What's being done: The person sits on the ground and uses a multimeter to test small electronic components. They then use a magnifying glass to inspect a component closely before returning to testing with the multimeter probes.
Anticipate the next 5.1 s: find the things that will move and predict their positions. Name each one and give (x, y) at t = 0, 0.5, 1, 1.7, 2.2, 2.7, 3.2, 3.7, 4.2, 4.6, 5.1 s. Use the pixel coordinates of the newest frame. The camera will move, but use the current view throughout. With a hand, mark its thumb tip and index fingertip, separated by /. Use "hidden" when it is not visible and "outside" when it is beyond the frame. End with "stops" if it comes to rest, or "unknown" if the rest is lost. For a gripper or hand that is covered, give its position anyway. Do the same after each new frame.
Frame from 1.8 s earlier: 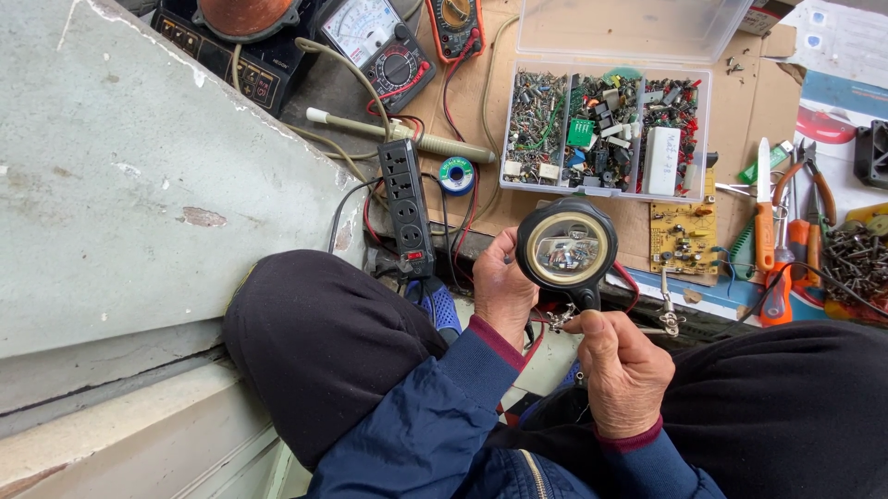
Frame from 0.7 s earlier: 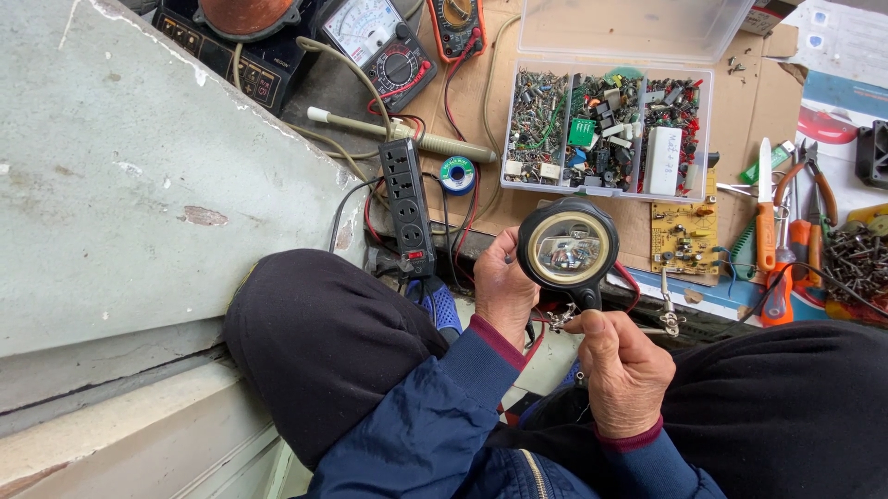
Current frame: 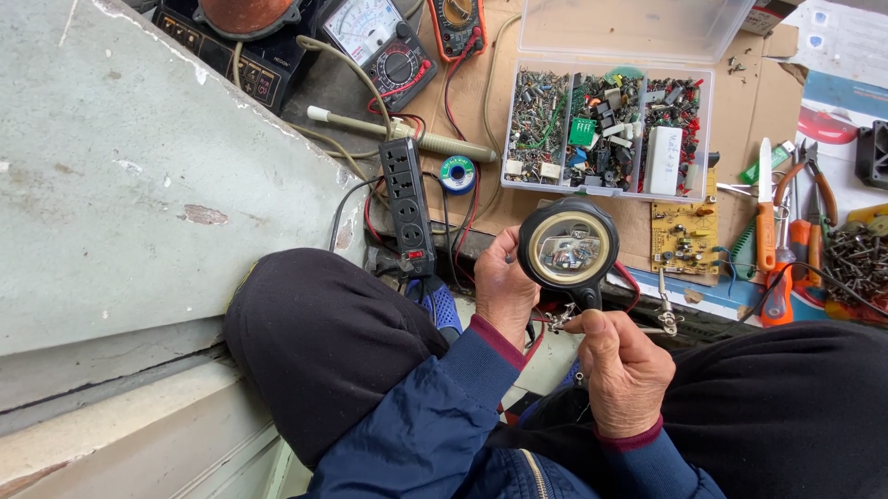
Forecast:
black magnifying glass on a clip stand: (569, 248) (570, 249) (570, 247) (571, 247) (570, 247) (570, 242) outside outside outside outside outside
left hand: (546, 246)/(536, 235) (546, 245)/(536, 234) (548, 244)/(537, 233) (547, 244)/(537, 233) (547, 244)/(538, 234) (546, 245)/(540, 230) (538, 233)/(537, 236) (532, 239)/(536, 241) (538, 233)/(544, 236) (555, 231)/(554, 232) (570, 260)/(567, 257)
right hand: (592, 319)/(573, 328) (590, 319)/(572, 330) (591, 318)/(572, 327) (592, 317)/(573, 327) (594, 316)/(573, 327) (595, 321)/(573, 325) outside outside outside/(880, 72) outside (609, 257)/(598, 245)

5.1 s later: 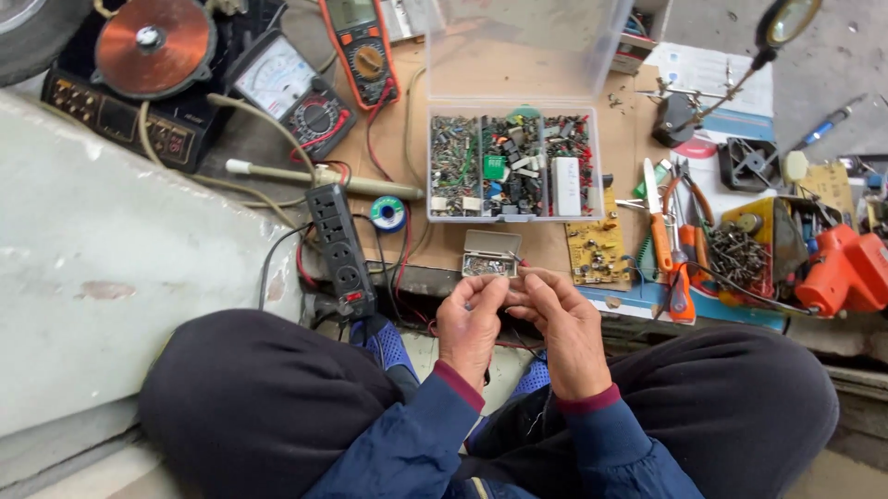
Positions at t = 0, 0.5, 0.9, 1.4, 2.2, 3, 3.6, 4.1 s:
black multimeter probe: (483, 350) (483, 360) (484, 368) (488, 367) (502, 349) (540, 260) (545, 271) (541, 271)
left hand: (501, 285)/(499, 281) (500, 277)/(497, 274) (480, 267)/(487, 276) (474, 280)/(467, 281) (464, 281)/(486, 275) (470, 286)/(460, 275) (467, 278)/(457, 274) (465, 270)/(455, 269)
right hand: (532, 279)/(521, 268) (523, 280)/(515, 277) (540, 259)/(536, 263) (547, 241)/(546, 242) (531, 291)/(526, 288) (535, 273)/(544, 264) (529, 291)/(539, 285) (527, 281)/(530, 290)

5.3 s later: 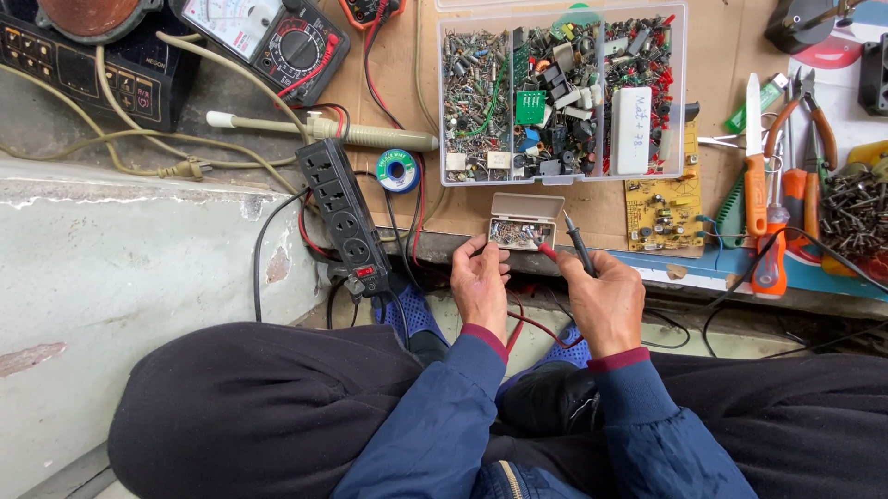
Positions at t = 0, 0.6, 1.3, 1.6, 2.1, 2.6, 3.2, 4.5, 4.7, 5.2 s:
red multimeter probe: (547, 251) (539, 249) (553, 250) (550, 251) (548, 255) (547, 256) (563, 258) (542, 292) (543, 290) (518, 307)
black multimeter probe: (579, 245) (571, 246) (585, 249) (582, 249) (584, 250) (585, 251) (605, 259) (577, 310) stops
tiny electronic component: hidden hidden hidden (532, 241) (532, 241) (530, 238) (534, 239) (530, 260) (531, 258) (519, 257)
left hand: (493, 245)/(485, 240) (494, 243)/(486, 238) (502, 239)/(501, 232) (529, 254)/(530, 246) (528, 253)/(526, 245) (526, 250)/(524, 243) (527, 242)/(522, 238) (526, 261)/(514, 252) (533, 268)/(514, 238) (516, 268)/(490, 232)
right hand: (564, 257)/(568, 272) (554, 259)/(558, 275) (566, 262)/(571, 270) (567, 261)/(568, 273) (566, 262)/(566, 276) (564, 263)/(566, 277) (579, 271)/(575, 284) (556, 323)/(548, 330) (559, 318)/(549, 323) (567, 317)/(547, 310)

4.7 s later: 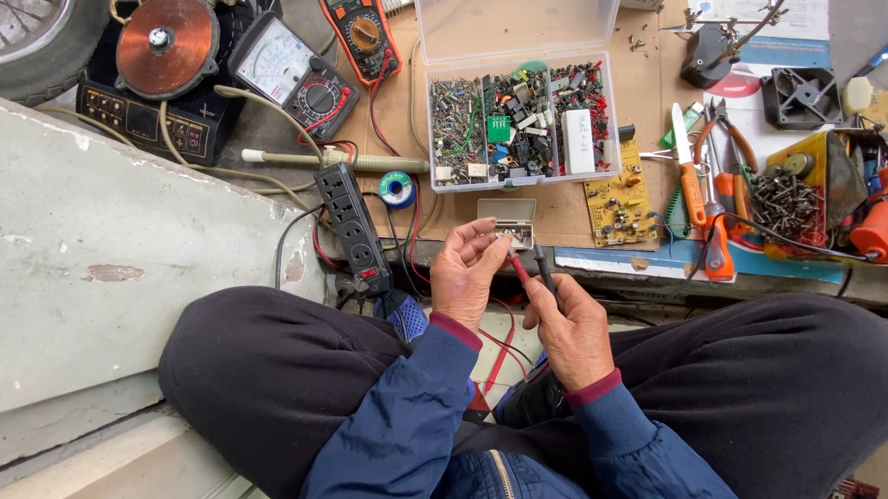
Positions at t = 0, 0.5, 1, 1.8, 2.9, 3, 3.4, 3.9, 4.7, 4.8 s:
red multimeter probe: (519, 269) (499, 287) (497, 296) (502, 314) (502, 313) (495, 306) (500, 314) (505, 305) (512, 297) (512, 298)
black multimeter probe: (544, 272) (548, 269) (529, 265) (531, 296) (540, 286) stops
tiny electronic component: (505, 237) (495, 238) (501, 246) (510, 252) (529, 249) stops
left hand: (507, 244)/(491, 224) (492, 242)/(471, 223) (500, 254)/(483, 220) (511, 267)/(513, 228) (500, 270)/(500, 269) (500, 264)/(504, 265) (511, 281)/(519, 264) (519, 273)/(514, 262) (526, 269)/(526, 257) (527, 269)/(526, 258)
right hand: (532, 282)/(525, 290) (537, 280)/(523, 280) (532, 260)/(522, 240) (526, 266)/(519, 249) (545, 262)/(537, 245) stops

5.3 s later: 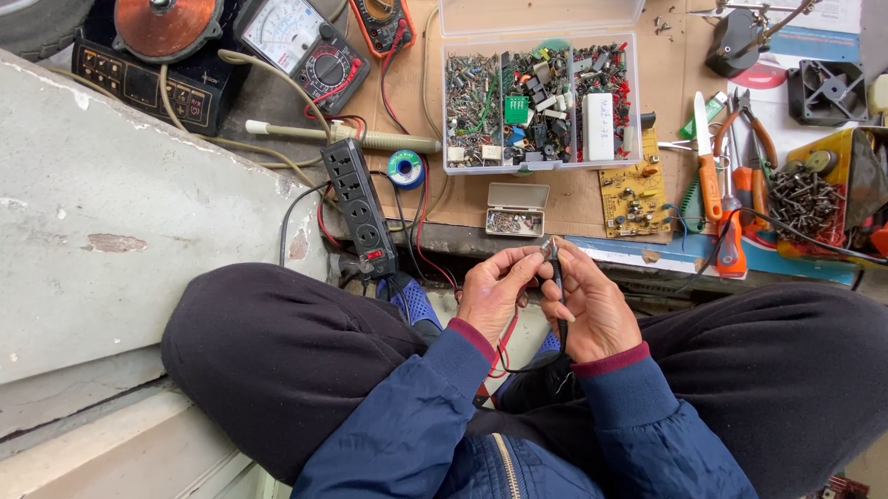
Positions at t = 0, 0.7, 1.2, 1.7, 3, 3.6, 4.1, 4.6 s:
orange digital multimeter's rotary dial: (382, 3) (382, 3) (382, 3) (382, 3) (381, 40) (387, 47) (379, 40) (379, 19)
left hand: (540, 258)/(540, 251) (533, 280)/(539, 280) (533, 285)/(539, 283) (536, 285)/(542, 285) (392, 52)/(395, 70) (394, 53)/(402, 66) (369, 44)/(381, 73) (373, 62)/(382, 68)
right hand: (563, 253)/(555, 236) (562, 273)/(539, 261) (562, 276)/(542, 266) (564, 276)/(547, 267) unknown

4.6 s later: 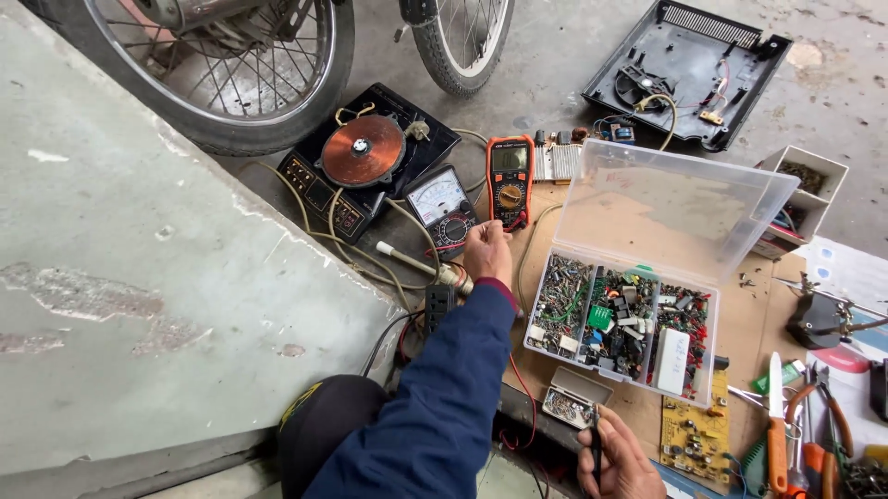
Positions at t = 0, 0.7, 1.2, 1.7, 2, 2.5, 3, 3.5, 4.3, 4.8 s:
red multimeter probe: hidden hidden hidden outside outside outside (545, 462) (545, 461) (548, 481) (544, 482)
black multimeter probe: (595, 444) (590, 472) (589, 479) (621, 442) (623, 478) (602, 487) (594, 488) (591, 489) outside outside
tiny electronic component: hidden hidden hidden hidden (629, 439) (607, 447) (594, 453) (591, 453) hidden hidden
orange digital multimeter's rotary dial: (509, 195) (499, 207) (499, 209) (520, 219) stops
left hand: (493, 223)/(497, 227) (499, 206)/(497, 222) (498, 212)/(495, 224) (501, 243)/(515, 238) (558, 419)/(572, 419) (583, 463)/(578, 452) (588, 473)/(585, 456) (579, 465)/(579, 455) (574, 488)/(582, 483) (571, 488)/(581, 483)
right hand: (611, 430)/(600, 406) (595, 463)/(581, 446) (594, 467)/(579, 450) (635, 425)/(624, 400) (638, 465)/(629, 439) (616, 467)/(612, 444) (606, 466)/(602, 444) (603, 467)/(599, 444) (600, 488)/(590, 461) (597, 491)/(590, 465)

